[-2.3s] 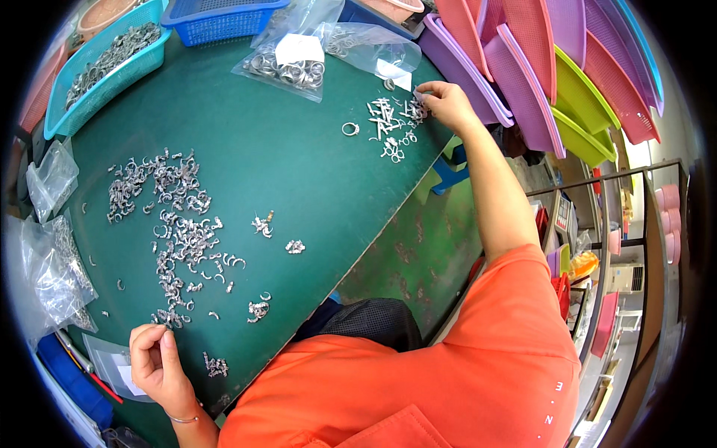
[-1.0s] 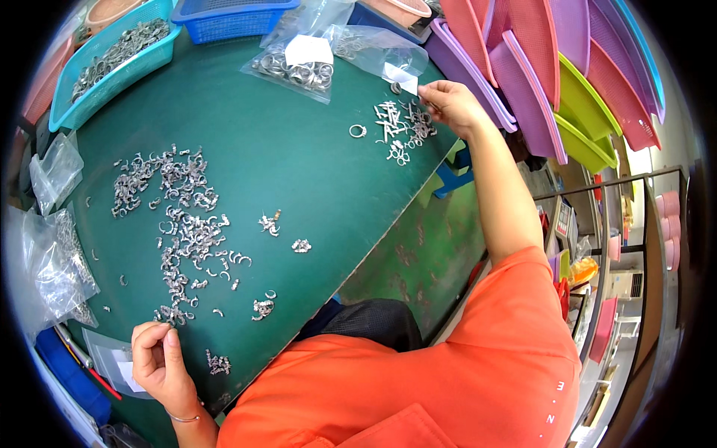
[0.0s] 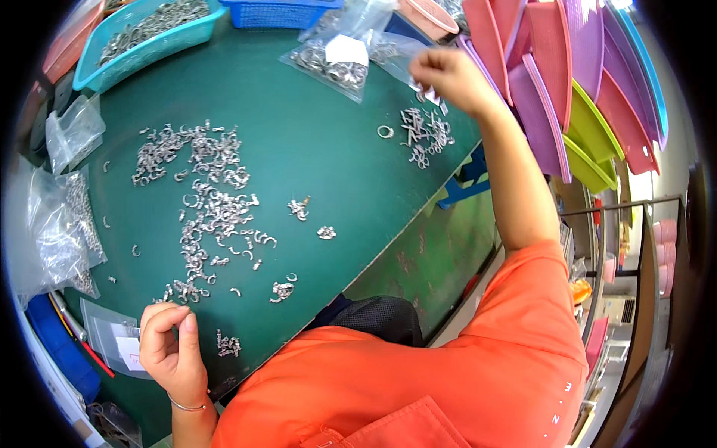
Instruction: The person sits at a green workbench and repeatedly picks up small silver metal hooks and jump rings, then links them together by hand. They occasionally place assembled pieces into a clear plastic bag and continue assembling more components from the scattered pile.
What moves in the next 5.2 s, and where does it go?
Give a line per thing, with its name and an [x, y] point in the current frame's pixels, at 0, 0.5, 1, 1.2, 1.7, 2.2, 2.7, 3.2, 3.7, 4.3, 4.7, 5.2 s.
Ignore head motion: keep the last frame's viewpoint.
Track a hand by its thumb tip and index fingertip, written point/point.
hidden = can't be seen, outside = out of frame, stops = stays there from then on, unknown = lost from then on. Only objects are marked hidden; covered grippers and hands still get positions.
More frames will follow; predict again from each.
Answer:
large silver ring: [385, 132] [385, 132] [385, 132] [385, 132] [385, 132] [385, 132] [385, 132] [409, 124] [452, 113] hidden hidden hidden
bunch of silver rings and bars: [426, 133] [426, 133] [427, 124] [421, 120] [428, 124] [431, 135] [431, 135] [431, 135] [431, 135] [425, 122] [426, 117] [419, 114]
left hand: [188, 316]/[183, 311] [175, 307]/[171, 302] [175, 309]/[171, 303] unknown
right hand: [412, 73]/[410, 75] [436, 130]/[436, 124] [398, 149]/[399, 136] [413, 131]/[417, 124] [418, 123]/[427, 112] [432, 103]/[432, 96] [420, 113]/[417, 106] [407, 130]/[408, 118] [441, 122]/[448, 105] [414, 118]/[420, 114] [419, 110]/[422, 113] [412, 110]/[417, 111]

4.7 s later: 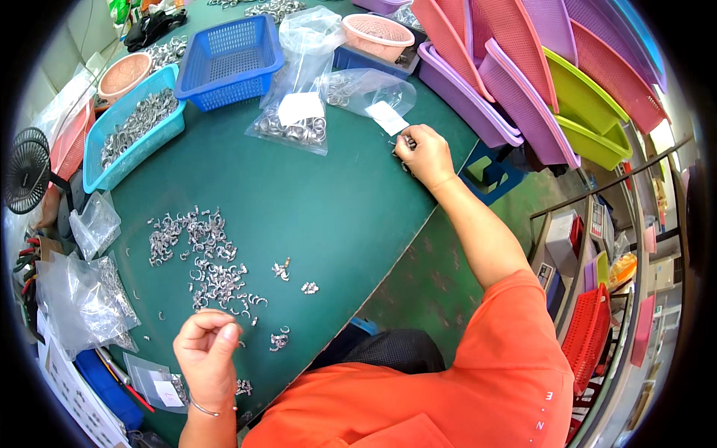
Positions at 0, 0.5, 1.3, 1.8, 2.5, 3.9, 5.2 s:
bunch of silver rings and bars: [408, 143] [402, 143] [382, 31] hidden hidden hidden hidden
nearly empty clear bag with white label: [371, 94] [371, 94] [371, 94] [371, 91] [353, 85] [367, 93] [367, 93]
left hand: [231, 327]/[225, 319] [230, 327]/[224, 320] [194, 341]/[190, 337] [222, 332]/[218, 325] [234, 331]/[230, 326] unknown
right hand: [399, 138]/[405, 140] [394, 140]/[401, 138] [389, 16]/[392, 22] [389, 121]/[376, 108] [375, 96]/[366, 86] [408, 33]/[404, 29] [374, 256]/[372, 252]

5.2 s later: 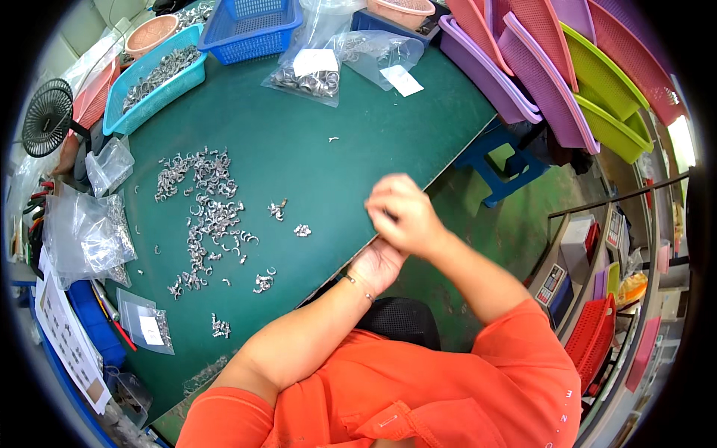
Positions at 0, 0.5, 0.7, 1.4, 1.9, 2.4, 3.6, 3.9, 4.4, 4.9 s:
left hand: [379, 218]/[401, 209] [375, 225]/[388, 220] [367, 224]/[380, 217] [426, 234]/[429, 231] [108, 354]/[121, 352] [124, 363]/[122, 354] unknown
right hand: [374, 211]/[373, 207] [337, 152]/[329, 136] [363, 223]/[356, 213] [404, 206]/[393, 195] outside [418, 5]/[416, 1] [287, 223]/[286, 216] [276, 231]/[278, 226] [251, 253]/[249, 230] [163, 105]/[165, 95]

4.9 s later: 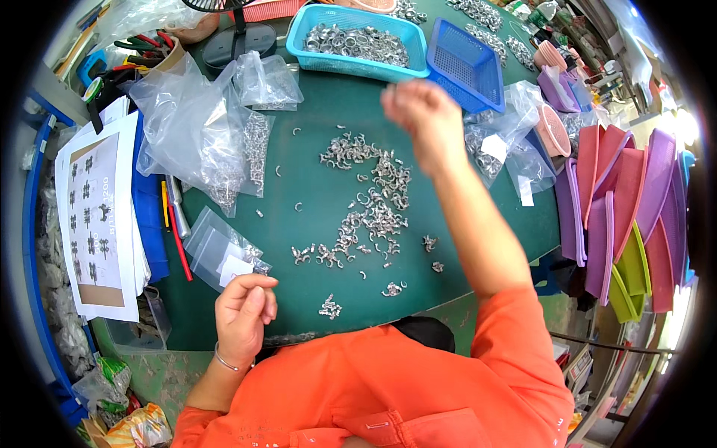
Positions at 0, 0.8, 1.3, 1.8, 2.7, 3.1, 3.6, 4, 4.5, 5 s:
small silver hook: hidden hidden hidden hidden [383, 291] [362, 278] [364, 287] [366, 292] [374, 293] [425, 268]
left hand: [256, 289]/[272, 281] [283, 283]/[293, 273] [283, 286]/[293, 277] [289, 286]/[296, 277] [301, 285]/[308, 276] [344, 288]/[348, 275] [359, 293]/[358, 289] [356, 294]/[358, 291] [356, 298]/[361, 291] [348, 287]/[350, 279]
right hand: [398, 96]/[397, 85] [443, 247]/[444, 238] [446, 242]/[450, 237] [432, 232]/[433, 228] [388, 293]/[392, 289] [368, 280]/[371, 278] [368, 292]/[373, 291] [368, 293]/[374, 291] [378, 294]/[382, 291] [427, 272]/[429, 265]

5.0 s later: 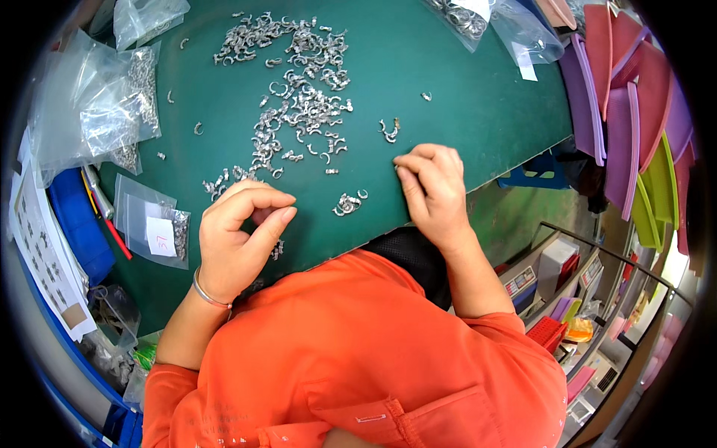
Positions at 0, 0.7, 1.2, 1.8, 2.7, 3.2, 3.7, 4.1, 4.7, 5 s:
small silver hook: hidden hidden hidden hidden hidden [392, 137] [370, 175] [369, 181] [371, 187] [390, 177]
left hand: [285, 213]/[285, 202] [392, 177]/[389, 152] [329, 216]/[337, 208] [331, 204]/[340, 197] [314, 194]/[328, 177] [318, 166]/[328, 152] [357, 174]/[359, 173] [361, 190]/[357, 175] [360, 193]/[361, 186] [361, 190]/[360, 180]
right hand: [401, 171]/[402, 161] [398, 171]/[406, 168] [371, 205]/[362, 193] [403, 130]/[399, 120] [374, 22]/[361, 16] [401, 138]/[400, 132] [368, 180]/[394, 159] [377, 188]/[395, 169] [373, 194]/[395, 171] [396, 184]/[417, 170]

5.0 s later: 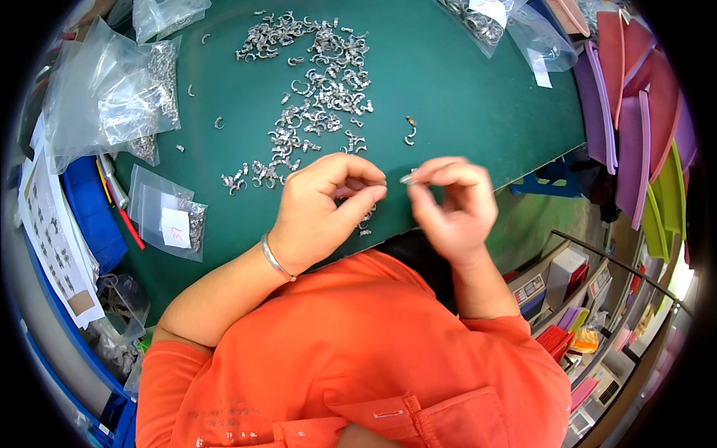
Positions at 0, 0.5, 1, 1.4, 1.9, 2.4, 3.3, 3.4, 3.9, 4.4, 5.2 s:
small silver hook: [408, 141] [408, 141] [405, 145] [379, 179] [382, 186] [421, 166] hidden hidden hidden hidden hidden
small silver hook: [412, 132] [412, 132] [412, 132] [412, 132] [412, 132] [412, 132] [385, 189] [393, 187] hidden hidden hidden
left hand: [378, 190]/[377, 179] [349, 192]/[355, 186] [355, 190]/[357, 180] [370, 181]/[376, 173] [367, 191]/[370, 178] [358, 188]/[363, 172] [371, 189]/[375, 180] [372, 194]/[377, 186] [363, 190]/[365, 182] [337, 179]/[341, 171] [345, 173]/[345, 162]
right hand: [412, 185]/[434, 172] [419, 182]/[420, 168] [413, 150]/[416, 146] [382, 181]/[404, 174] [384, 191]/[406, 188] [440, 158]/[440, 154] [388, 191]/[400, 190] [400, 189]/[406, 190] [418, 120]/[418, 116] [429, 169]/[432, 165] [359, 177]/[365, 172]

